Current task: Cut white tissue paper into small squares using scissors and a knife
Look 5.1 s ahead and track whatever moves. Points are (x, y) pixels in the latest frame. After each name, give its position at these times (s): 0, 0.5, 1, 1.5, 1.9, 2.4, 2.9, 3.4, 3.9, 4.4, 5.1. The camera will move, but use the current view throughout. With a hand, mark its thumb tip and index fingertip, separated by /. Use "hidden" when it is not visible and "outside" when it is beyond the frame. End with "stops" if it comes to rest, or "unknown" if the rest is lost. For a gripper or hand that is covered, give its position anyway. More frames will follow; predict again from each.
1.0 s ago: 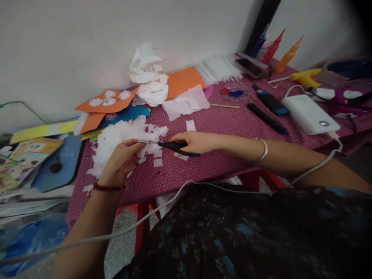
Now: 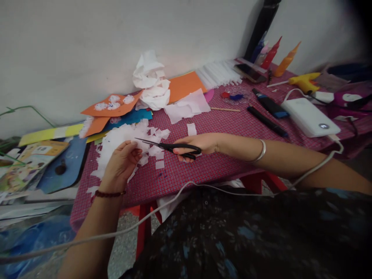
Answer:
black-handled scissors: (167, 146) (166, 145) (165, 147) (166, 143) (179, 130) (205, 121) (211, 120) (202, 130) (163, 144) (154, 155) (165, 137)
long white tissue strip: (192, 131) (192, 131) (192, 131) (192, 131) (192, 131) (192, 131) (175, 126) (158, 121) (121, 140) (108, 163) (135, 163)
left hand: (138, 145)/(133, 144) (142, 146)/(138, 146) (144, 145)/(140, 146) (137, 144)/(134, 138) (155, 149)/(156, 147) (192, 152)/(192, 151) unknown
right hand: (168, 154)/(179, 156) (168, 153)/(177, 155) (167, 156)/(175, 155) (169, 146)/(180, 157) (182, 135)/(189, 142) (208, 129)/(209, 134) (215, 124)/(215, 131) (212, 135)/(202, 141) (168, 151)/(169, 155) (157, 159)/(162, 165) (164, 147)/(168, 149)

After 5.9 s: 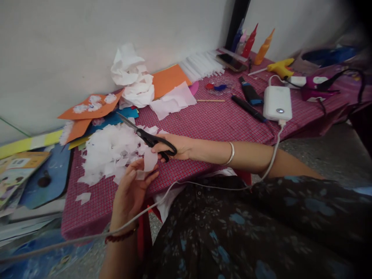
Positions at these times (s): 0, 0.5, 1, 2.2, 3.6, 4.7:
black-handled scissors: (146, 138) (141, 126) (155, 153) (153, 156) (155, 147) (153, 150)
long white tissue strip: (149, 162) (134, 154) (100, 165) (117, 167) (117, 166) (115, 162)
left hand: (138, 168)/(144, 162) (139, 155)/(136, 154) (118, 164)/(112, 152) (123, 162)/(116, 149) (121, 159)/(115, 159) (125, 162)/(122, 164)
right hand: (149, 154)/(151, 145) (145, 142)/(146, 134) (165, 166)/(154, 155) (161, 165)/(157, 162) (161, 158)/(161, 155) (158, 161)/(157, 155)

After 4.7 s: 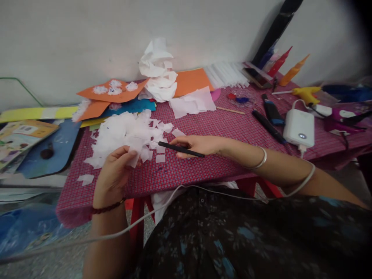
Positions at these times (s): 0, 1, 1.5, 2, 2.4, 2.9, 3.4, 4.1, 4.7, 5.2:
black-handled scissors: (169, 146) (167, 149) (170, 145) (168, 149) (170, 141) (168, 150) (165, 146) (174, 136) (197, 106) (201, 98)
long white tissue strip: (135, 150) (138, 153) (129, 145) (141, 151) (130, 145) (140, 148) (138, 146) hidden hidden hidden
long white tissue strip: (179, 133) (179, 133) (179, 133) (179, 133) (179, 133) (179, 133) (179, 133) (179, 133) (179, 133) (187, 138)
left hand: (138, 153)/(134, 154) (142, 152)/(138, 151) (132, 149)/(126, 149) (139, 149)/(135, 151) (127, 147)/(121, 149) (142, 149)/(138, 152) (141, 148)/(137, 150) (150, 130)/(145, 122) (171, 142)/(173, 138) (188, 139)/(186, 141)
right hand: (173, 159)/(170, 152) (173, 161)/(170, 156) (177, 160)/(171, 152) (174, 163)/(170, 155) (175, 148)/(181, 156) (173, 164)/(170, 158) (170, 157)/(173, 155) (191, 130)/(177, 148) (208, 105)/(193, 119) (206, 98)/(196, 110)

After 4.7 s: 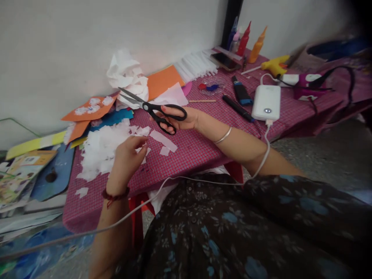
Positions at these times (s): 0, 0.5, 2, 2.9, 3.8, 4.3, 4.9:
black-handled scissors: (152, 109) (158, 100) (131, 143) (139, 146) (136, 141) stops
long white tissue strip: (163, 140) (167, 137) (105, 151) (115, 153) (103, 146) (116, 145) (118, 143)
left hand: (145, 145)/(147, 140) (163, 138)/(162, 140) (103, 153)/(98, 156) (117, 147)/(113, 146) (101, 144)/(94, 145) (116, 141)/(110, 143) (114, 142)/(113, 142)
right hand: (159, 106)/(155, 121) (160, 100)/(159, 111) (135, 151)/(144, 151) (143, 157)/(142, 150) (139, 149)/(146, 148) stops

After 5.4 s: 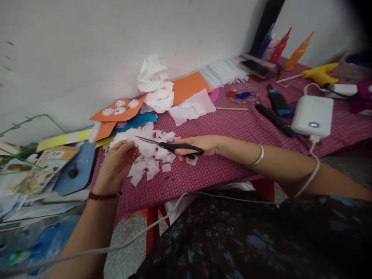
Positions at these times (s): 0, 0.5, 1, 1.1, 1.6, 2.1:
black-handled scissors: (168, 146) (167, 146) (166, 143) (166, 143) (179, 123) (184, 102)
long white tissue strip: (138, 145) (146, 145) hidden hidden hidden hidden
left hand: (136, 144)/(131, 145) (145, 144)/(140, 145) (146, 142)/(142, 129) (148, 141)/(147, 129) (135, 127)/(136, 122) (180, 145)/(184, 136)
right hand: (173, 155)/(176, 154) (171, 154)/(176, 154) (171, 146)/(178, 155) (171, 146)/(178, 155) (191, 122)/(179, 134) (191, 104)/(185, 117)

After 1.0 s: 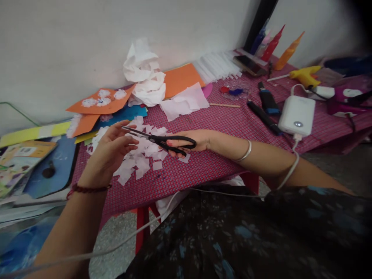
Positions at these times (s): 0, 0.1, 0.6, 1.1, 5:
black-handled scissors: (158, 140) (158, 140) (171, 118) (177, 95) (233, 128)
left hand: (134, 139)/(130, 124) (137, 137)/(135, 124) (121, 121)/(123, 116) (172, 142)/(177, 132) (161, 99)/(164, 91)
right hand: (163, 144)/(170, 152) (163, 143)/(170, 153) (184, 117)/(171, 130) (184, 97)/(178, 111) (233, 138)/(234, 124)

